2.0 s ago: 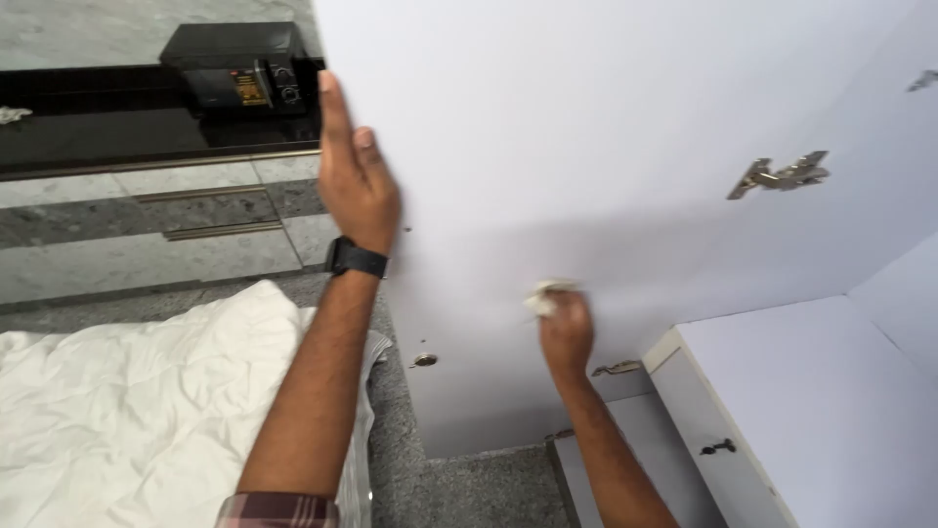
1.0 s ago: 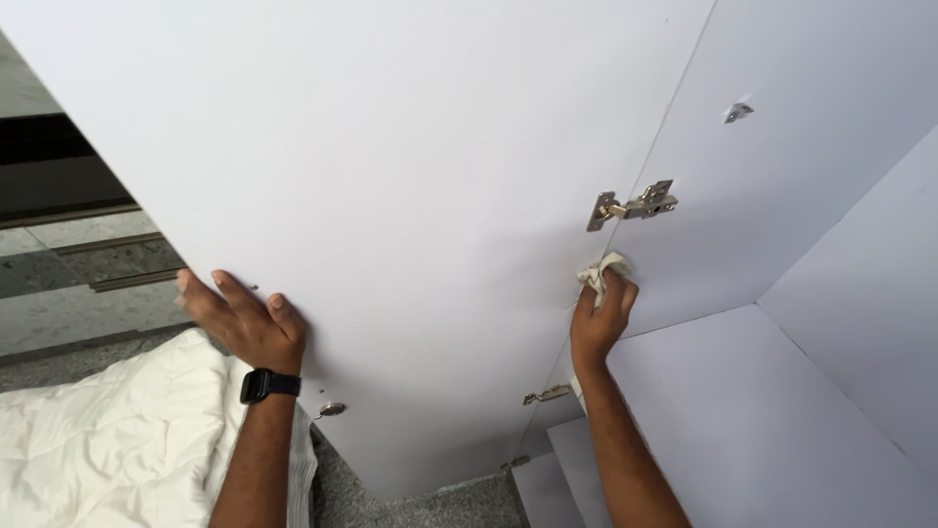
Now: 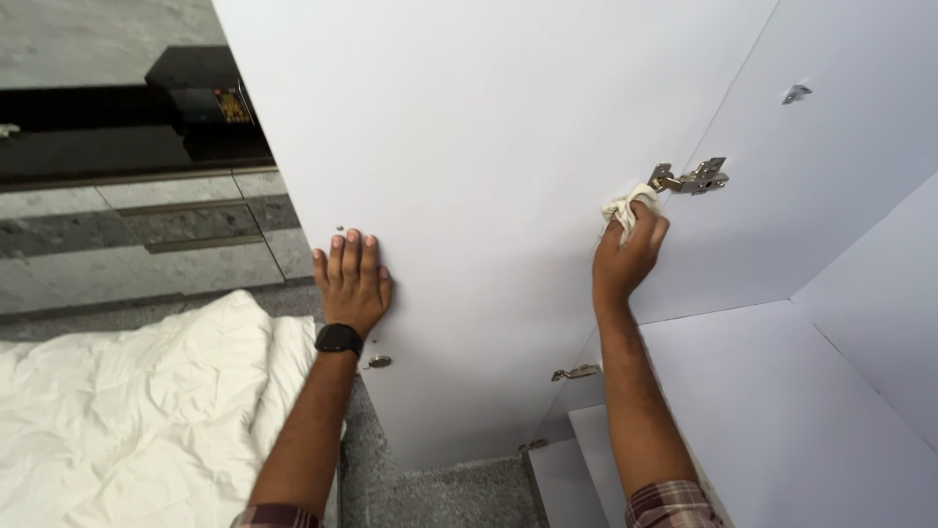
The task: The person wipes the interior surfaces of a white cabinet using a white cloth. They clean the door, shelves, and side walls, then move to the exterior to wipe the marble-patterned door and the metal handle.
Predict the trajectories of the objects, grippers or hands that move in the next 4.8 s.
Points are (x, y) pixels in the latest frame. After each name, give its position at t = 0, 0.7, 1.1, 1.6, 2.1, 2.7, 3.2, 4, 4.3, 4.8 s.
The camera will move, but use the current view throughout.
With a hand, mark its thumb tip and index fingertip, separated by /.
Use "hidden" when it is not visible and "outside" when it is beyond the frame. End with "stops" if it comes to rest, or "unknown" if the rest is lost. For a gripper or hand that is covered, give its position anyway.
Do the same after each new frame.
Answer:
white cleaning cloth: (627, 210) (613, 188) (688, 160) (732, 158) (730, 155) (695, 164) (691, 169) (700, 153) (685, 156) (685, 152)
white cabinet door: (476, 213) (464, 219) (479, 212) (484, 204) (490, 203) (483, 198) (481, 201) (493, 190) (488, 194) (487, 209)
left hand: (383, 266)/(371, 236) (476, 228)/(499, 194) (485, 220)/(495, 185) (481, 211)/(488, 173) (486, 214)/(488, 173) (484, 211)/(490, 176) (483, 215)/(490, 180) (457, 249)/(476, 209) (305, 164)/(276, 149) (319, 231)/(329, 238)
right hand: (617, 219)/(632, 204) (612, 200)/(624, 183) (692, 184)/(689, 160) (733, 174)/(731, 156) (727, 178)/(726, 157) (699, 188)/(691, 168) (696, 193)/(690, 172) (703, 173)/(701, 156) (687, 176)/(687, 158) (681, 170)/(677, 154)

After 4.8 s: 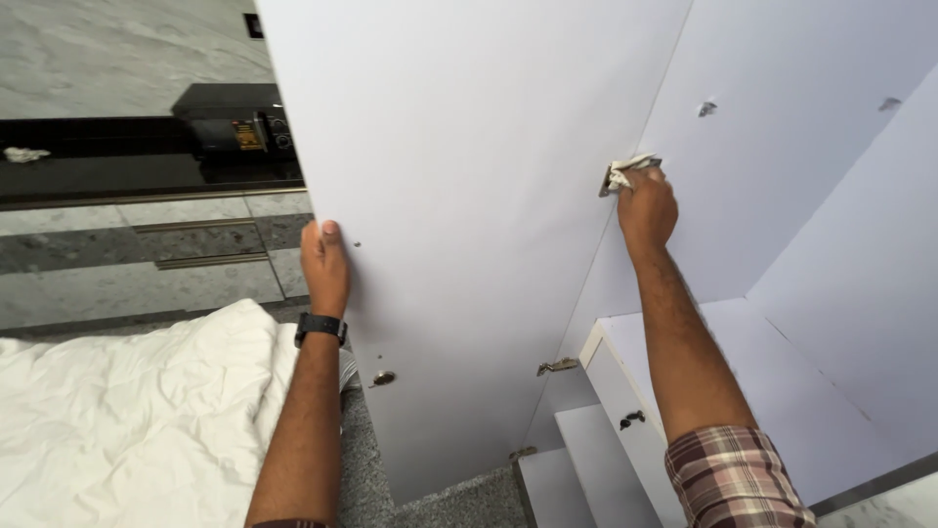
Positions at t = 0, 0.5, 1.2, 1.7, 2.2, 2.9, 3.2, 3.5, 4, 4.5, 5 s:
white cleaning cloth: (629, 170) (427, 305) (451, 338) (409, 336) (417, 288) (408, 305) (405, 397) (407, 344) (377, 280) (360, 209) (336, 189)
white cabinet door: (469, 213) (501, 251) (551, 297) (545, 300) (548, 298) (538, 298) (522, 297) (539, 291) stops
left hand: (330, 225)/(336, 235) (388, 331)/(379, 322) (463, 393)/(430, 367) (468, 404)/(425, 368) (469, 406)/(421, 359) (459, 388)/(421, 352) (446, 391)/(415, 357) (450, 384)/(419, 359) (403, 322)/(398, 300) (413, 341)/(400, 347) (405, 351)/(394, 350)
right hand: (627, 185)/(623, 172) (445, 313)/(433, 303) (453, 361)/(442, 353) (401, 380)/(411, 348) (416, 328)/(419, 299) (416, 324)/(402, 302) (418, 398)/(405, 390) (423, 348)/(414, 334) (396, 307)/(384, 282) (368, 251)/(363, 219) (330, 245)/(343, 197)

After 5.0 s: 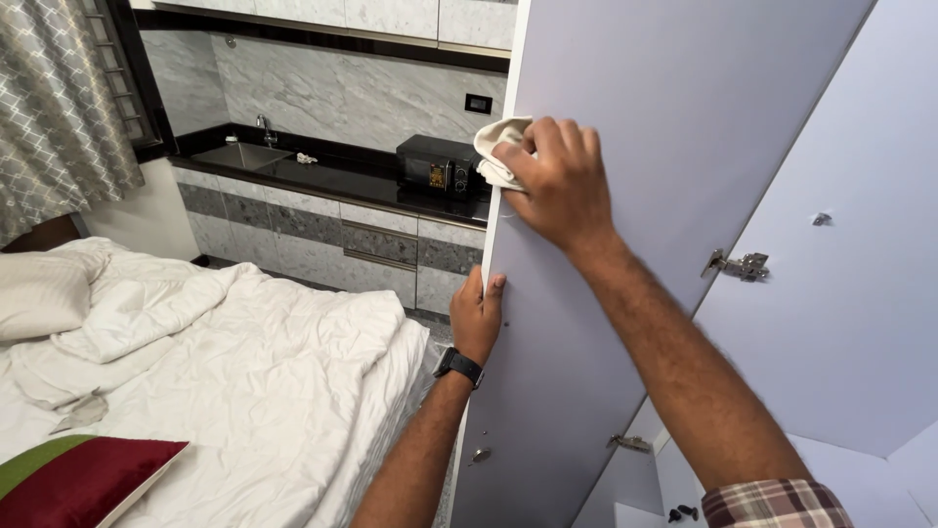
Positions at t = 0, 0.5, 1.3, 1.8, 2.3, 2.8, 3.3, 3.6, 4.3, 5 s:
white cleaning cloth: (500, 153) (501, 142) (477, 221) (483, 178) (622, 209) (651, 242) (624, 319) (653, 326) (577, 333) (453, 340)
white cabinet door: (601, 271) (600, 275) (597, 270) (597, 261) (589, 247) (593, 251) (574, 249) stops
left hand: (501, 276)/(493, 288) (498, 272)/(489, 289) (492, 266)/(485, 279) (489, 244)/(486, 262) (481, 216)/(481, 234) (484, 195)/(485, 214) (461, 191)/(459, 209) (466, 178)/(464, 197) stops
right hand: (487, 179)/(502, 157) (496, 174)/(502, 146) (476, 222)/(487, 209) (486, 185)/(491, 167) (618, 213)/(629, 203) (642, 255)/(651, 243) (621, 324)/(630, 313) (645, 331)/(658, 320) (571, 337)/(578, 327) (452, 349)/(451, 344)

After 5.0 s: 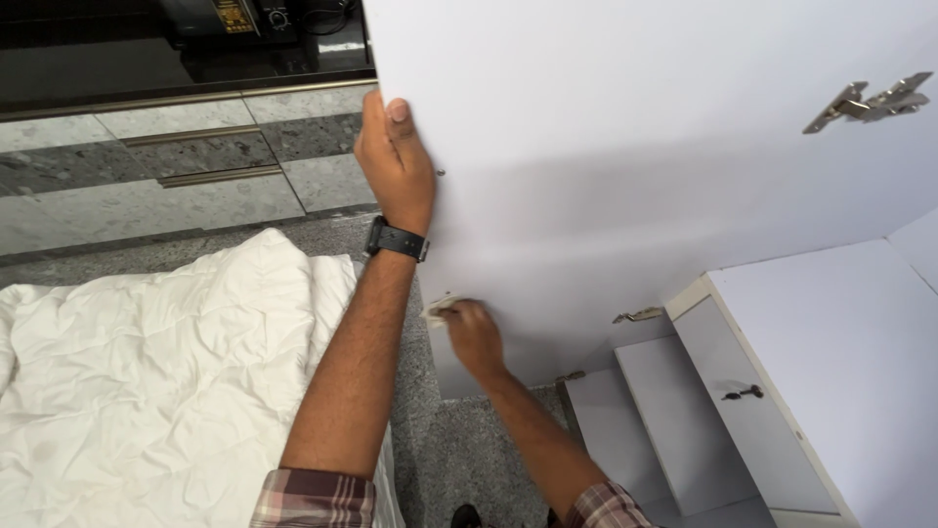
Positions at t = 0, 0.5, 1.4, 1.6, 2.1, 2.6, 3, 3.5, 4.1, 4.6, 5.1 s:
white cleaning cloth: (440, 309) (459, 309) (468, 318) (450, 317) (467, 318) (725, 321) (797, 374) (817, 369) (852, 326) (881, 357) (833, 329)
white cabinet door: (601, 161) (597, 168) (593, 225) (591, 230) (593, 232) (611, 225) (618, 196) (837, 244) stops
left hand: (398, 108)/(410, 120) (434, 130)/(414, 100) (522, 194)/(549, 181) (524, 194)/(549, 181) (526, 198)/(544, 181) (521, 199)/(551, 183) (535, 245)/(525, 213) (728, 400)/(743, 366) (848, 360)/(844, 334) (872, 401)/(880, 377) (839, 385)/(825, 341)
right hand: (443, 322)/(440, 316) (462, 321)/(459, 307) (469, 328)/(473, 314) (460, 327)/(460, 311) (473, 330)/(472, 317) (730, 339)/(728, 320) (769, 381)/(779, 368) (785, 387)/(796, 365) outside outside outside

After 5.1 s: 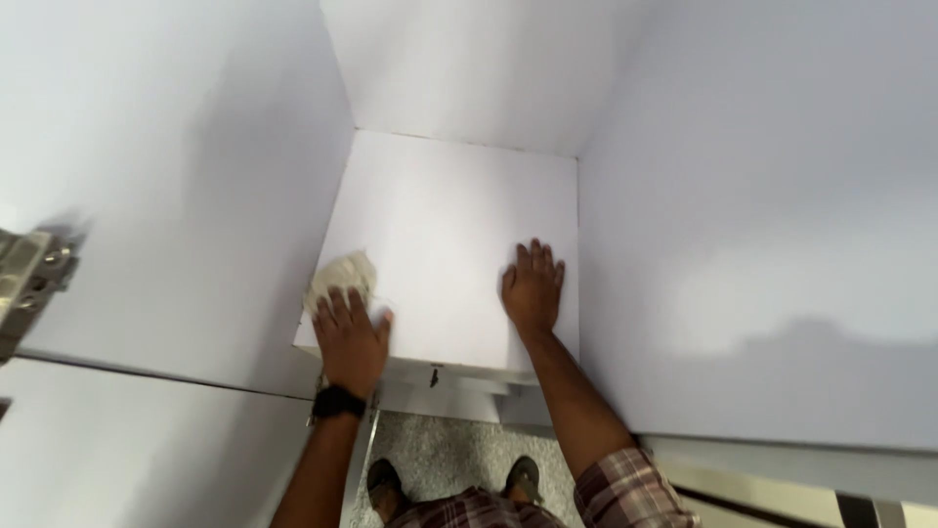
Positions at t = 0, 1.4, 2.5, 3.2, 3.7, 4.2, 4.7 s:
white cleaning cloth: (342, 282) (384, 155) (463, 196) outside outside (616, 14) (507, 36)
left hand: (390, 312)/(352, 289) (432, 184)/(392, 160) (454, 192)/(459, 180) (444, 198)/(430, 169) (435, 190)/(422, 145) (429, 72)/outside (422, 79)/outside
right hand: (512, 267)/(523, 245) (515, 266)/(548, 244) (482, 220)/(493, 200) outside outside (608, 33)/(630, 2) (514, 53)/(512, 30)

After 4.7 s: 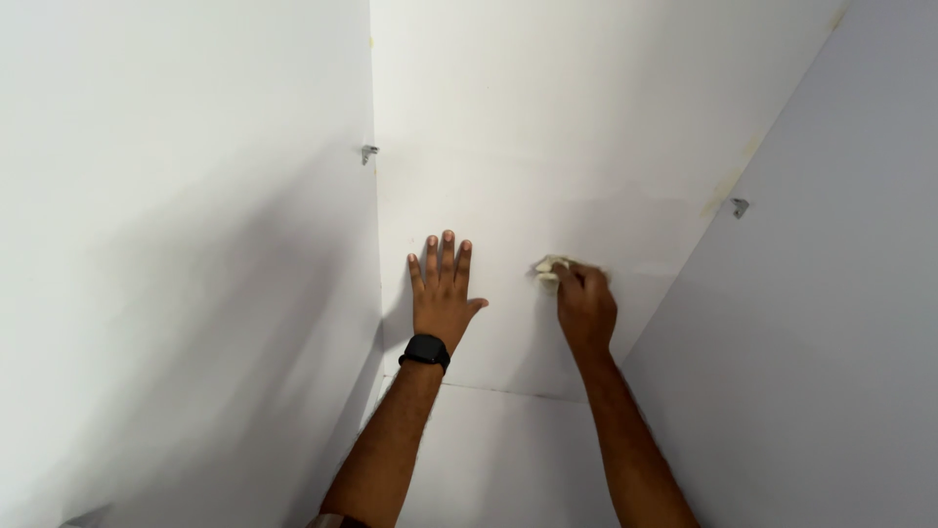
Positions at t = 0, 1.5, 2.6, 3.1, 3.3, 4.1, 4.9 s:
white cleaning cloth: (558, 271) (421, 207) (377, 189) (375, 120) (358, 131) (343, 166) (395, 128)
left hand: (487, 303)/(464, 242) (476, 299)/(449, 249) (471, 294)/(451, 242) (465, 286)/(445, 232) (458, 280)/(443, 236) (450, 277)/(435, 235) (467, 292)/(444, 237)
right hand: (565, 283)/(563, 268) (430, 218)/(422, 207) (380, 217)/(365, 207) (381, 167)/(353, 142) (376, 177)/(350, 159) (356, 206)/(342, 197) (383, 148)/(383, 140)

